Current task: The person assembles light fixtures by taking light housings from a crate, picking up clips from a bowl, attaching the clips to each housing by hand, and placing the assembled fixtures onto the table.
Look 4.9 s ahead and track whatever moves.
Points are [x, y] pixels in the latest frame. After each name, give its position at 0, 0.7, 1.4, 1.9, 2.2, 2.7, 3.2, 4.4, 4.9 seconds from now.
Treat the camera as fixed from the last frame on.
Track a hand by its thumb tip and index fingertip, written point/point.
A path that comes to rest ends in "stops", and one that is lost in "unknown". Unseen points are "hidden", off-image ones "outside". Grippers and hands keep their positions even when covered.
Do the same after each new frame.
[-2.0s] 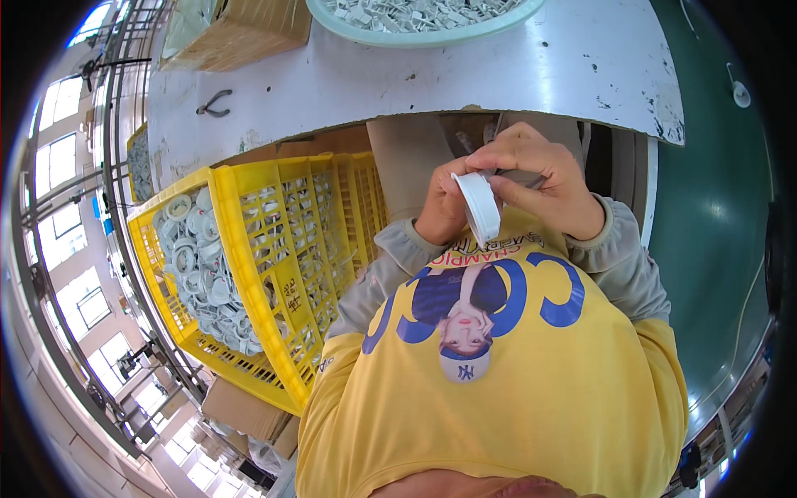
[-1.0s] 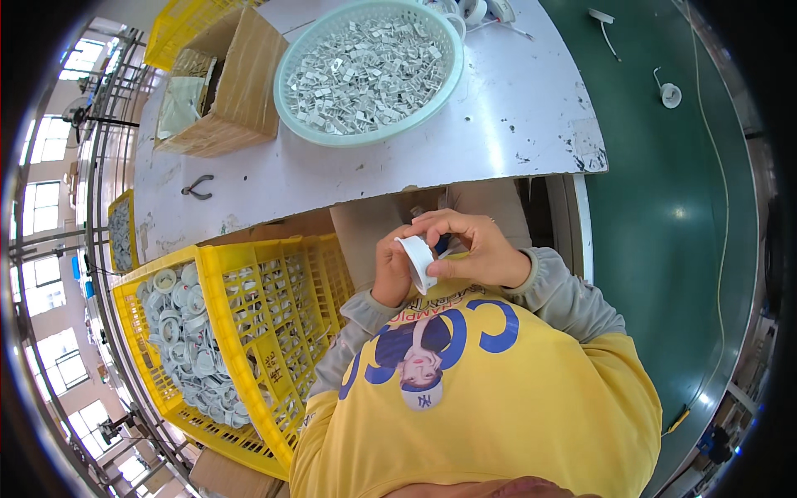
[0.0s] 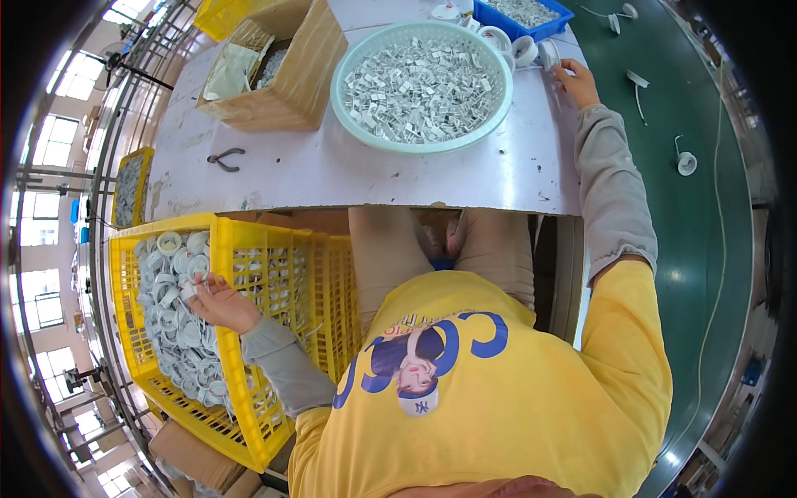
white round light housing with wire: [547, 55] [567, 152] [425, 237] [435, 254] [437, 250] [438, 247] [433, 259] [450, 275] [447, 276]
small white spring clip: hidden hidden hidden hidden [450, 118] [467, 180] [459, 212] hidden hidden
left hand: [196, 288]/[195, 287] [306, 217]/[311, 206] [422, 236]/[432, 238] [437, 248]/[439, 240] [437, 245]/[440, 237] [440, 242]/[443, 231] [441, 247]/[445, 241] [472, 272]/[465, 259] [469, 273]/[463, 259]
right hand: [552, 67]/[553, 63] [596, 165]/[583, 160] [435, 271]/[434, 261] [445, 106]/[444, 98] [452, 112]/[451, 106] [475, 190]/[475, 178] [474, 219]/[471, 209] [484, 257]/[475, 251] [477, 269]/[473, 256]

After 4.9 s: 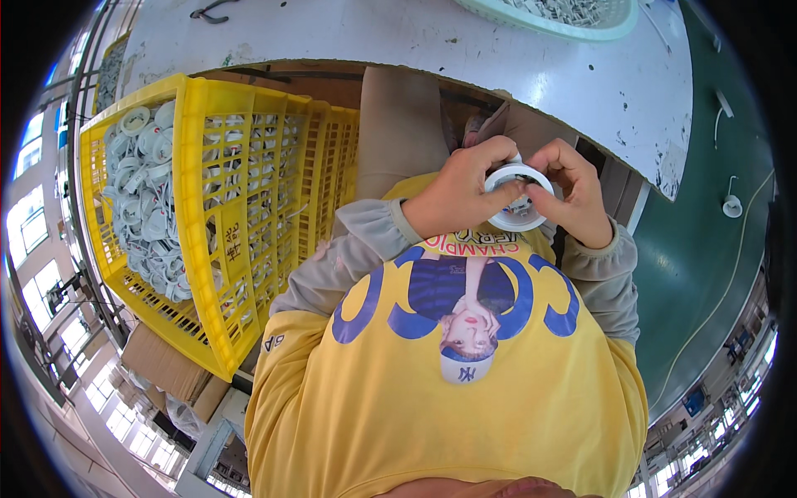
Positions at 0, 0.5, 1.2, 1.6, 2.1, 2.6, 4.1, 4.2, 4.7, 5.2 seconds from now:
white round light housing with wire: [518, 198] [512, 198] [504, 194] [503, 195] [502, 203] [506, 192] [428, 167] [339, 143] hidden hidden
white round light housing with wire: outside outside outside outside outside outside outside outside outside [673, 83]
left hand: [519, 193]/[515, 173] [516, 190]/[508, 174] [508, 166]/[504, 171] [504, 169]/[499, 172] [507, 177]/[502, 179] [507, 171]/[505, 173] [385, 125]/[432, 131] [287, 129]/[322, 109] [132, 207]/[132, 203] [296, 91]/[301, 76]
right hand: [533, 192]/[531, 174] [527, 190]/[526, 174] [514, 184]/[517, 152] [511, 187]/[514, 180] [513, 196]/[524, 196] [515, 184]/[520, 185] [534, 149]/[528, 118] [573, 96]/[567, 69] [636, 9]/outside [668, 117]/[681, 102]

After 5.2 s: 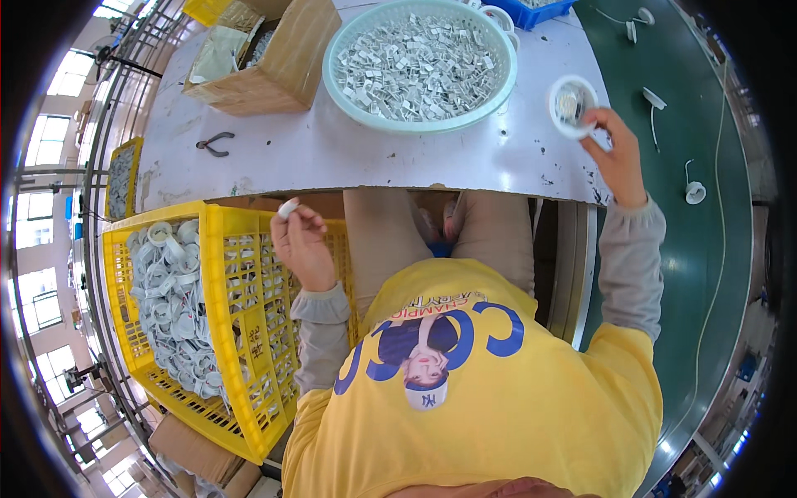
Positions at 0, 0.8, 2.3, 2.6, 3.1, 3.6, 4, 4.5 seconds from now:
white round light housing with wire: [573, 106] [415, 209] [405, 266] [412, 239] [440, 244] [451, 252] [453, 255] [451, 260]
small white spring clip: hidden hidden [454, 111] [461, 148] [466, 202] hidden hidden hidden
left hand: [291, 215]/[293, 203] [426, 217]/[425, 200] [429, 254]/[443, 251] [414, 223]/[420, 215] [446, 237]/[445, 230] [461, 242]/[461, 240] [467, 244]/[463, 233] [464, 249]/[463, 235]
right hand: [582, 139]/[586, 118] [443, 154]/[433, 145] [458, 125]/[449, 105] [459, 165]/[454, 139] [473, 212]/[467, 200] [479, 229]/[472, 220] [481, 234]/[476, 227] [483, 252]/[474, 238]

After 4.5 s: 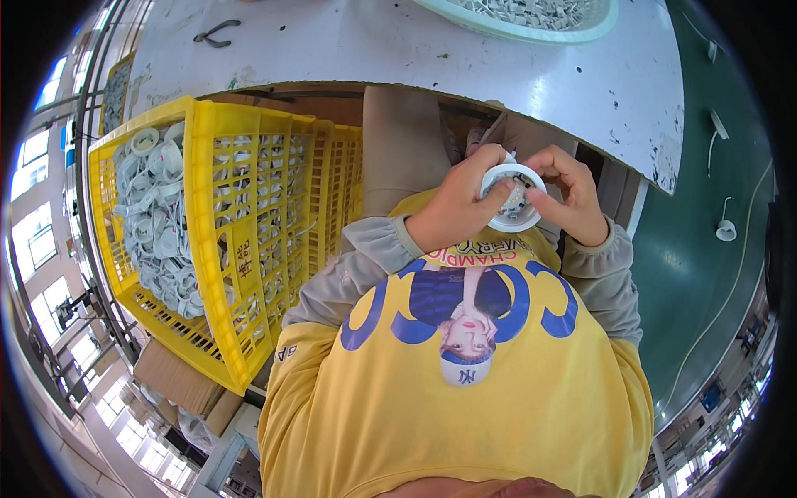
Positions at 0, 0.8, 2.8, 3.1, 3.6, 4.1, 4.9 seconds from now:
white round light housing with wire: [512, 198] [506, 203] [503, 211] [500, 211] [500, 208] [500, 209] [466, 184]
left hand: [511, 184]/[511, 168] [508, 181]/[498, 182] [500, 179]/[492, 189] [504, 185]/[493, 190] [493, 174]/[491, 188] [493, 176]/[492, 191] [438, 156]/[465, 162]
right hand: [534, 194]/[527, 175] [518, 194]/[517, 174] [513, 199]/[511, 199] [514, 198]/[513, 194] [510, 201]/[505, 195] [504, 199]/[503, 203] [506, 175]/[496, 146]

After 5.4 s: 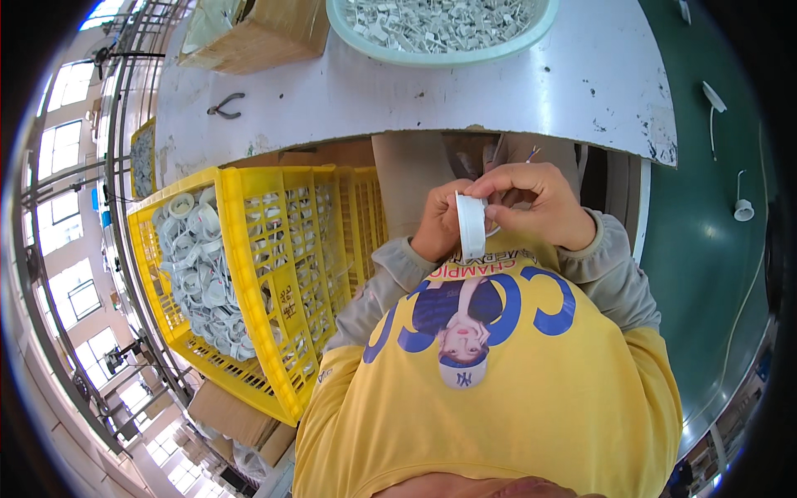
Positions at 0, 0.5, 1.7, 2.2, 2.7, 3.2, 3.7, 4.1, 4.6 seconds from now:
white round light housing with wire: hidden outside [585, 11] [568, 136] [419, 171] [432, 185] [481, 192] stops
small white spring clip: hidden hidden hidden hidden hidden hidden [467, 1] [500, 71] [502, 136]
left hand: [472, 195]/[484, 206] [449, 179]/[473, 189] [271, 185]/[269, 177] [490, 138]/[485, 117] [428, 155]/[433, 131] [454, 178]/[469, 143] [476, 168]/[489, 160] [485, 172]/[491, 177] [481, 171]/[490, 172]
right hand: [494, 211]/[478, 196] [486, 230]/[492, 202] [592, 13]/outside [587, 128]/[576, 100] [538, 40]/[526, 20] [480, 31]/[480, 22] outside [502, 83]/[496, 66] [516, 146]/[502, 129]

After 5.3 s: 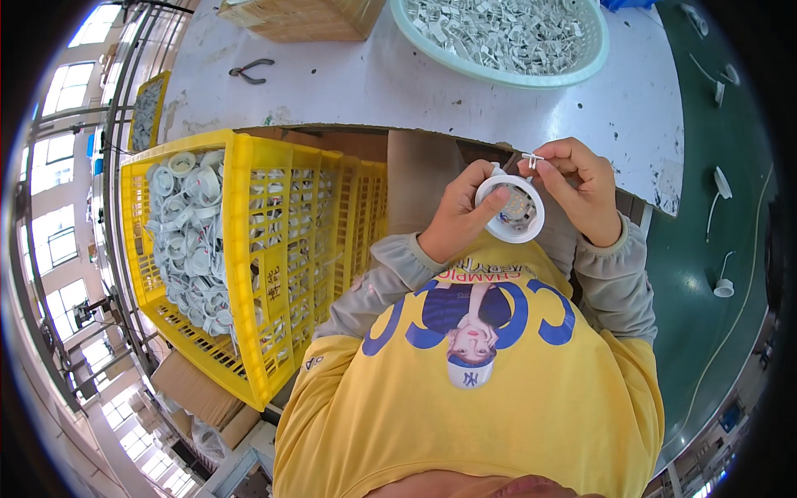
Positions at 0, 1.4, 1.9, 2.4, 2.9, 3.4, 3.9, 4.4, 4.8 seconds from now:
white round light housing with wire: [511, 208] [528, 224] [528, 229] [524, 230] [518, 233] [514, 236] stops
left hand: [506, 191]/[503, 184] [530, 216]/[523, 198] [530, 223]/[528, 204] [523, 222]/[515, 209] [516, 208]/[512, 211] [513, 209]/[506, 216] [510, 208]/[504, 216] [502, 201]/[503, 208] [506, 207]/[503, 210]
right hand: [541, 167]/[536, 159] [544, 204]/[536, 199] [548, 219]/[542, 211] [533, 219]/[537, 219] [526, 220]/[531, 220] [522, 224]/[530, 222] [519, 225]/[528, 225] [518, 218]/[521, 217] [520, 219]/[523, 217]

